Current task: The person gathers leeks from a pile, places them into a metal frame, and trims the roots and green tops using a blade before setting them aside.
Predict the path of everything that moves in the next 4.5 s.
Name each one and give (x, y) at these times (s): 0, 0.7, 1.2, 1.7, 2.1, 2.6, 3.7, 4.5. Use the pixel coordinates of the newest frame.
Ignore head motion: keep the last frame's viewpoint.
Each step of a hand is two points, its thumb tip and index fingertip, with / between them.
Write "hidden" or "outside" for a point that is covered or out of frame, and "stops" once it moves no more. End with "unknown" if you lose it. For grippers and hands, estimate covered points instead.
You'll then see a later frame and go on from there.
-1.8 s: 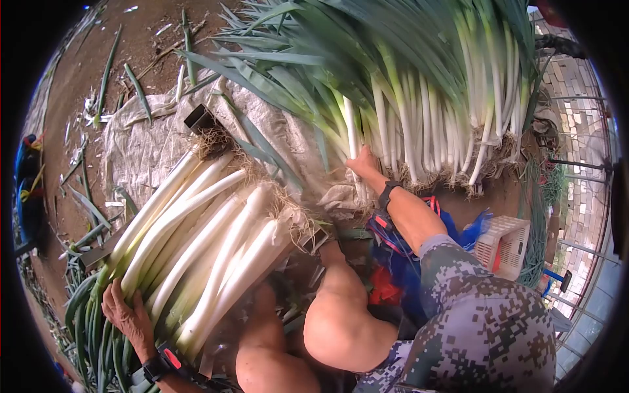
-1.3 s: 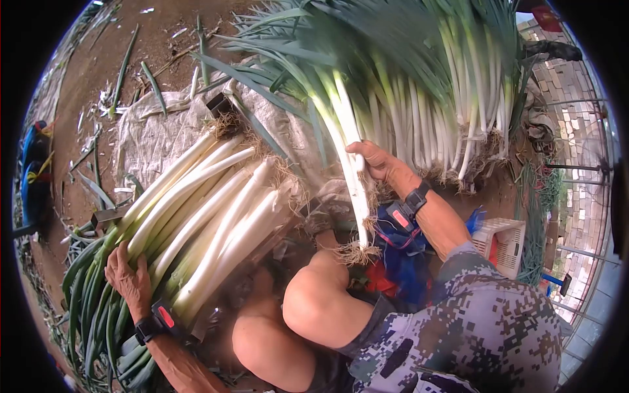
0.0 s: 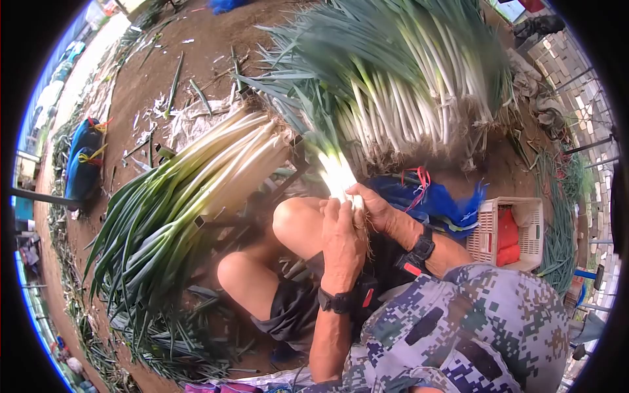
bunch of leeks: (329, 157) (354, 162) (367, 171) (358, 180) (342, 110) (156, 183) (200, 176) (202, 191)
left hand: (360, 215)/(349, 204) (346, 210)/(334, 203) (338, 161)/(330, 156) (291, 167)/(310, 162) (283, 193)/(286, 186) (173, 237)/(160, 232) (177, 182)/(165, 170) (196, 187)/(185, 178)
right hand: (346, 191)/(326, 201) (405, 234)/(382, 220) (435, 291)/(404, 259) (432, 297)/(403, 265) (411, 272)/(381, 212) (226, 138)/(205, 131) (231, 161)/(228, 144) (246, 137)/(248, 134)

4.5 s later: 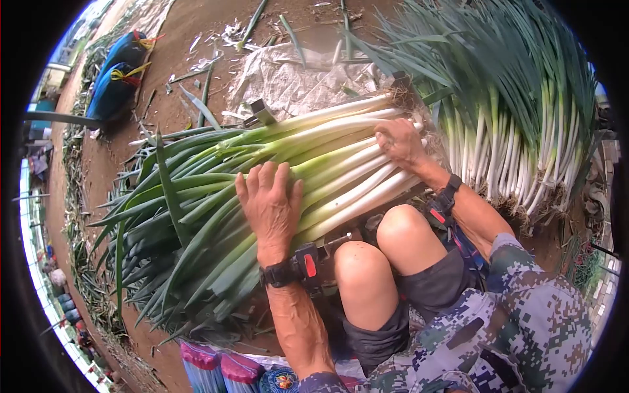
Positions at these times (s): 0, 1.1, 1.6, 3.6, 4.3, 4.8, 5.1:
bunch of leeks: (290, 175) (278, 183) (300, 173) (300, 173) (300, 173) hidden hidden
bunch of leeks: hidden hidden hidden (446, 131) (447, 122) (449, 154) (466, 197)
left hand: (297, 183)/(284, 165) (252, 200)/(225, 187) (244, 198)/(221, 184) (233, 201)/(209, 187) (236, 200)/(216, 184) (238, 198)/(214, 184) (237, 258)/(220, 235)
right hand: (380, 135)/(380, 130) (346, 140)/(350, 115) (346, 141)/(350, 115) (436, 163)/(450, 159) (440, 166)/(445, 162) (458, 207)/(467, 198) (476, 256)/(474, 252)

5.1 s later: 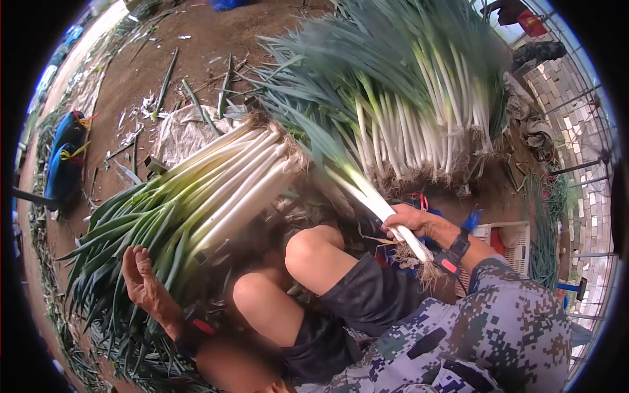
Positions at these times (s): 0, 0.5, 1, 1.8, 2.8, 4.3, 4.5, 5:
bunch of leeks: (346, 175) (404, 223) (457, 272) (172, 217) (162, 204) (170, 200) (177, 202) (178, 201)
left hand: (137, 257)/(128, 247) (394, 235)/(390, 229) (468, 254)/(442, 214) (183, 255)/(188, 251) (137, 197)/(130, 188) (144, 187)/(136, 164) (158, 195)/(148, 174) (143, 183)/(132, 170)
right hand: (384, 224)/(382, 222) (466, 300)/(444, 290) (470, 359)/(470, 319) (225, 186)/(218, 160) (207, 137)/(216, 136) (231, 132)/(227, 121) (230, 140)/(229, 126) (228, 139)/(225, 123)

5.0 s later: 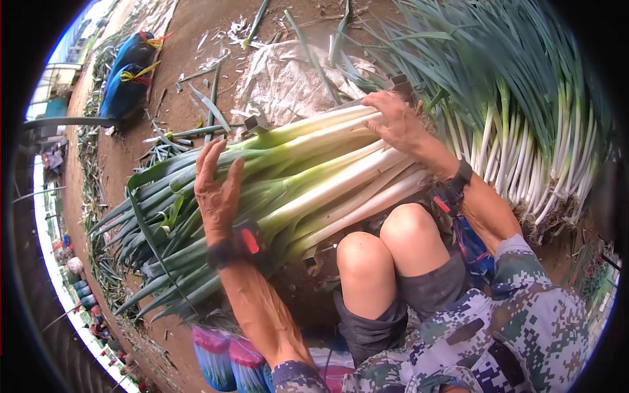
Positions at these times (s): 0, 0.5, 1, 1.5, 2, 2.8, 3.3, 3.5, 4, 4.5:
bunch of leeks: (280, 177) (283, 213) (302, 232) (305, 231) (300, 231) (300, 233) (303, 235) (303, 235) hidden hidden
left hand: (241, 162)/(224, 142) (267, 237)/(260, 230) (292, 265)/(281, 245) (293, 265)/(286, 241) (287, 264)/(282, 244) (289, 243)/(287, 240) (289, 232)/(282, 223) (289, 214)/(281, 196) (281, 213)/(274, 191) (302, 207)/(296, 193)
right hand: (365, 124)/(363, 100) (376, 178)/(367, 164) (399, 196)/(392, 182) (395, 144)/(397, 122) (421, 114)/(413, 112) (381, 185)/(387, 179) (356, 170)/(356, 151) (349, 171)/(349, 147) (458, 164)/(461, 161) (455, 172)/(466, 159)

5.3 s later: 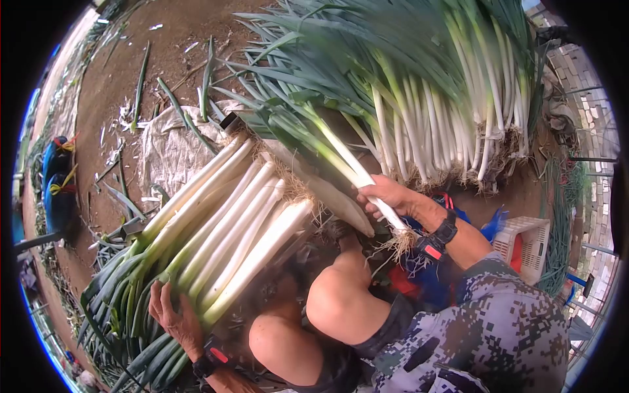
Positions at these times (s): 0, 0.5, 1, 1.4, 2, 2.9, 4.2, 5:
bunch of leeks: (316, 128) (356, 206) (99, 256) (192, 291) (193, 285) (164, 316) (185, 325) (195, 301)
left hand: (179, 299)/(167, 285) (182, 295)/(166, 285) (174, 305)/(163, 301) (187, 348)/(172, 351) (203, 349)/(193, 335) (168, 354)/(160, 338) (196, 333)/(168, 320) (187, 317)/(175, 305)
right hand: (358, 193)/(359, 193) (420, 289)/(413, 270) (270, 389)/(237, 379) (227, 267)/(206, 253) (225, 261)/(235, 233) (203, 272)/(202, 236) (237, 289)/(231, 267) (247, 279)/(229, 250)

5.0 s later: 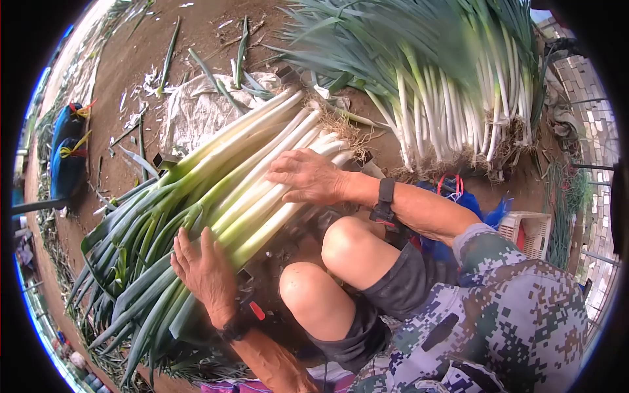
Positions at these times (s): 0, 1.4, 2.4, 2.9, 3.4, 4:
bunch of leeks: hidden (422, 83) (452, 125) (555, 187) (122, 208) (200, 236)
left hand: (212, 246)/(203, 231) (214, 246)/(200, 238) (211, 245)/(203, 240) (215, 240)/(206, 237) (216, 243)/(204, 239) (187, 274)/(163, 261)
right hand: (284, 204)/(270, 177) (426, 110)/(439, 108) (467, 220)/(463, 212) (537, 308)/(518, 256) (255, 159)/(198, 136) (259, 192)/(232, 183)

